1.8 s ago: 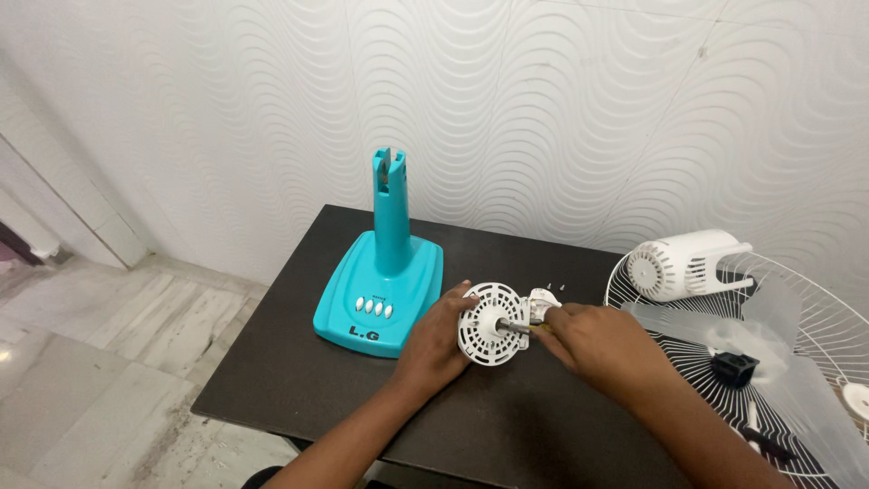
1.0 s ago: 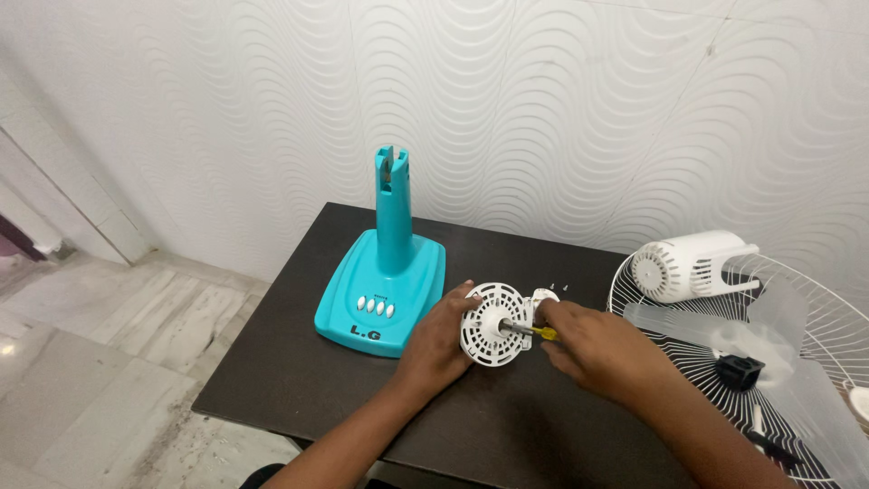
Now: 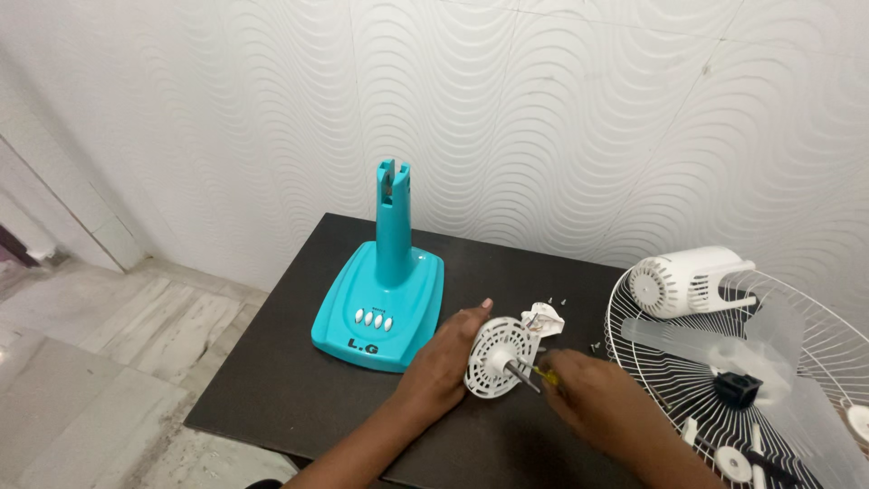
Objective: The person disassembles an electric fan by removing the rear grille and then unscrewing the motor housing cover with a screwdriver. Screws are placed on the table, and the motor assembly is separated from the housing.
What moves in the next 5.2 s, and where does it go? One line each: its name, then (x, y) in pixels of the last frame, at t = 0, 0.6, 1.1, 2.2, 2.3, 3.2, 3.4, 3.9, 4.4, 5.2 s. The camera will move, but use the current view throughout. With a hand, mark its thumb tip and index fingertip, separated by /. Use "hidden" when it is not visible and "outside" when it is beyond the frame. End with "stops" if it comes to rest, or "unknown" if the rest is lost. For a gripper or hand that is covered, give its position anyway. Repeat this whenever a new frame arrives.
fan motor with round white vented cover: (496, 356) (494, 361) (493, 363) (495, 363) (495, 364) (494, 366) (494, 367) (495, 369) (492, 353) (486, 333)
yellow-handled screwdriver: (545, 375) (543, 388) (537, 386) (539, 385) (539, 384) (543, 385) (557, 390) (545, 388) (552, 383) (542, 389)
left hand: (483, 363)/(487, 306) (482, 364)/(495, 329) (483, 370)/(492, 329) (482, 361)/(495, 331) (482, 362)/(497, 331) (482, 364)/(495, 337) (480, 371)/(495, 334) (483, 376)/(494, 338) (486, 372)/(476, 317) (486, 364)/(460, 291)
right hand: (546, 390)/(544, 369) (547, 394)/(546, 381) (552, 415)/(545, 384) (555, 413)/(548, 381) (550, 412)/(545, 379) (548, 390)/(545, 400) (550, 399)/(547, 380) (553, 408)/(537, 378) (548, 385)/(540, 367) (530, 408)/(546, 366)

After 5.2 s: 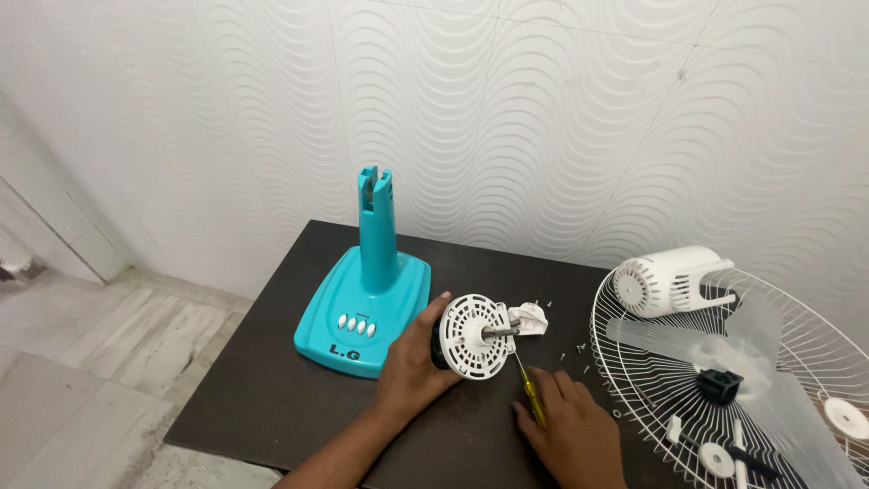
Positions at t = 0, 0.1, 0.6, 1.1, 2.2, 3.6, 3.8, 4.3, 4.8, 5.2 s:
fan motor with round white vented cover: (474, 337) (473, 338) (477, 340) (478, 343) (482, 354) (480, 363) (481, 361) (480, 363) (480, 357) (466, 326)
small metal screw: (562, 356) (562, 356) (562, 356) hidden (546, 325) hidden hidden hidden hidden (451, 333)
left hand: (474, 368)/(446, 296) (472, 369)/(459, 297) (470, 370)/(467, 307) (473, 372)/(465, 313) (477, 382)/(465, 315) (478, 386)/(479, 324) (478, 384)/(479, 324) (475, 384)/(479, 325) (473, 385)/(473, 325) (459, 350)/(446, 298)
right hand: (519, 411)/(535, 368) (515, 408)/(537, 368) (587, 363)/(567, 346) (564, 373)/(564, 357) (553, 339)/(551, 323) (482, 379)/(481, 360) (482, 378)/(482, 364) (482, 383)/(478, 363) (481, 370)/(489, 343) (522, 409)/(547, 383)

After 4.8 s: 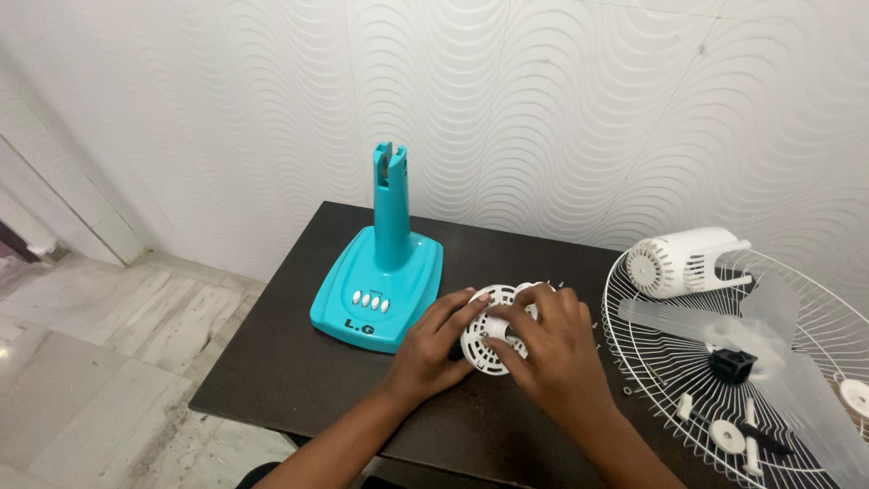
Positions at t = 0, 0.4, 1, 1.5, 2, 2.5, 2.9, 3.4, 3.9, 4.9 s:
fan motor with round white vented cover: (492, 330) (478, 300) (487, 261) (493, 286) (491, 290) stops
yellow-handled screwdriver: (544, 372) (544, 372) (569, 336) (519, 308) (510, 293) (515, 298) stops
left hand: (484, 357)/(485, 298) (471, 324)/(459, 272) (479, 286)/(464, 241) (484, 308)/(473, 264) (482, 309)/(474, 268) (484, 311)/(477, 269) stops
right hand: (493, 341)/(501, 314) (531, 384)/(556, 359) (577, 347)/(573, 334) (534, 324)/(526, 302) (525, 304)/(515, 284) (520, 310)/(522, 291) (520, 307)/(537, 297) (519, 311)/(538, 297) (516, 315)/(528, 294) (514, 312)/(537, 313)

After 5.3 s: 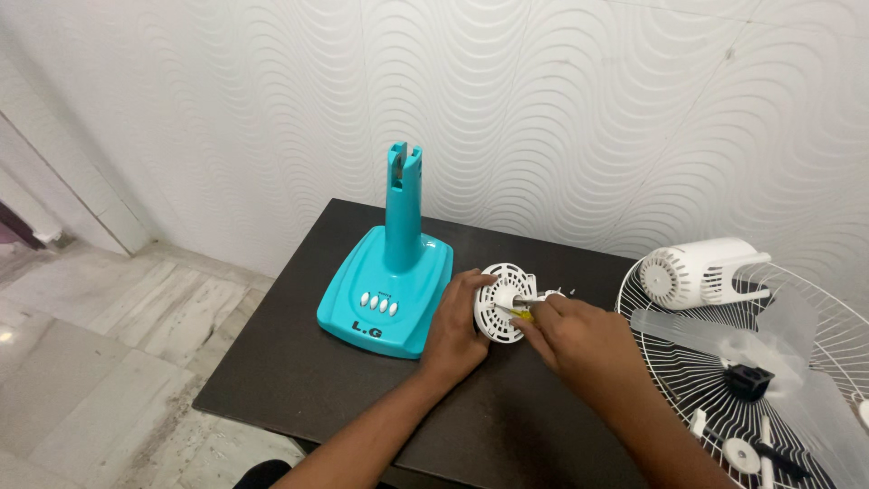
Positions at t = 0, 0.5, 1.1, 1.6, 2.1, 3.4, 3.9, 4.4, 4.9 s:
right hand: (520, 326)/(540, 319) (522, 328)/(542, 321) (520, 328)/(533, 314) (517, 326)/(523, 309) (516, 326)/(526, 315) (519, 328)/(525, 322) (523, 331)/(530, 318) (526, 338)/(524, 321) (520, 337)/(519, 322)

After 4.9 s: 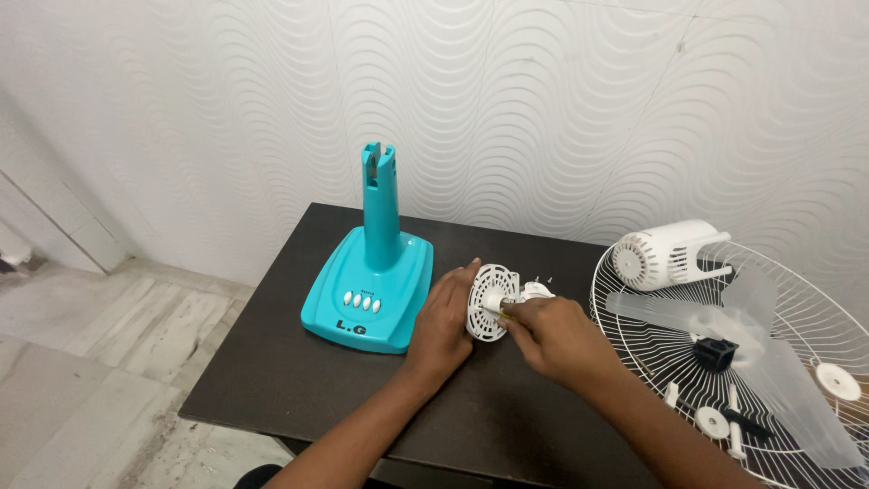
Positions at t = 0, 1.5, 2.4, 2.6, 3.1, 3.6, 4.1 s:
fan motor with round white vented cover: (490, 303) (474, 282) (479, 290) (474, 293) (475, 292) (483, 292) (498, 298)
yellow-handled screwdriver: (505, 316) (564, 360) (551, 364) stops
left hand: (471, 315)/(478, 260) (478, 309)/(450, 252) (490, 310)/(460, 268) (480, 302)/(455, 271) (482, 305)/(454, 269) (497, 317)/(442, 256) (507, 333)/(455, 260)
right hand: (503, 325)/(501, 310) (540, 377)/(543, 343) (542, 374)/(546, 343) (543, 375)/(547, 344) (544, 375)/(548, 344) (544, 376)/(552, 341) (539, 376)/(560, 333)

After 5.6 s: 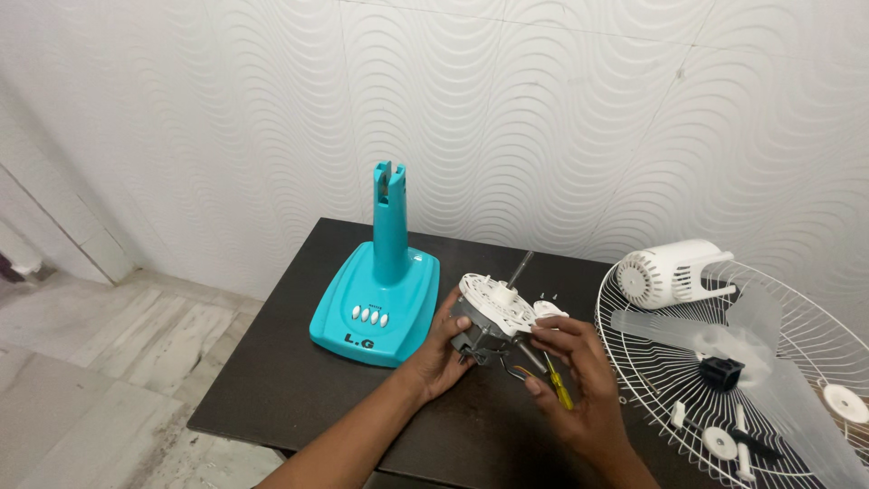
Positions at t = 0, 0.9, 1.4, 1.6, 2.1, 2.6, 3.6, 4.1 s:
fan motor with round white vented cover: (490, 318) (467, 298) (469, 299) (473, 302) (478, 308) (496, 315) (494, 314) (484, 309)
small white plastic gearbox cover: (549, 312) (542, 327) (555, 321) (564, 321) (544, 359) stops
left hand: (470, 319)/(477, 281) (439, 290)/(462, 289) (447, 291)/(463, 291) (450, 294)/(464, 290) (478, 308)/(458, 289) (511, 345)/(480, 304) (497, 347)/(496, 291) (487, 343)/(484, 285)
right hand: (528, 375)/(535, 333) (539, 343)/(543, 311) (544, 324)/(568, 318) (552, 313)/(573, 311) (529, 364)/(550, 341) (514, 360)/(526, 298) (518, 399)/(532, 345) (530, 397)/(537, 356)

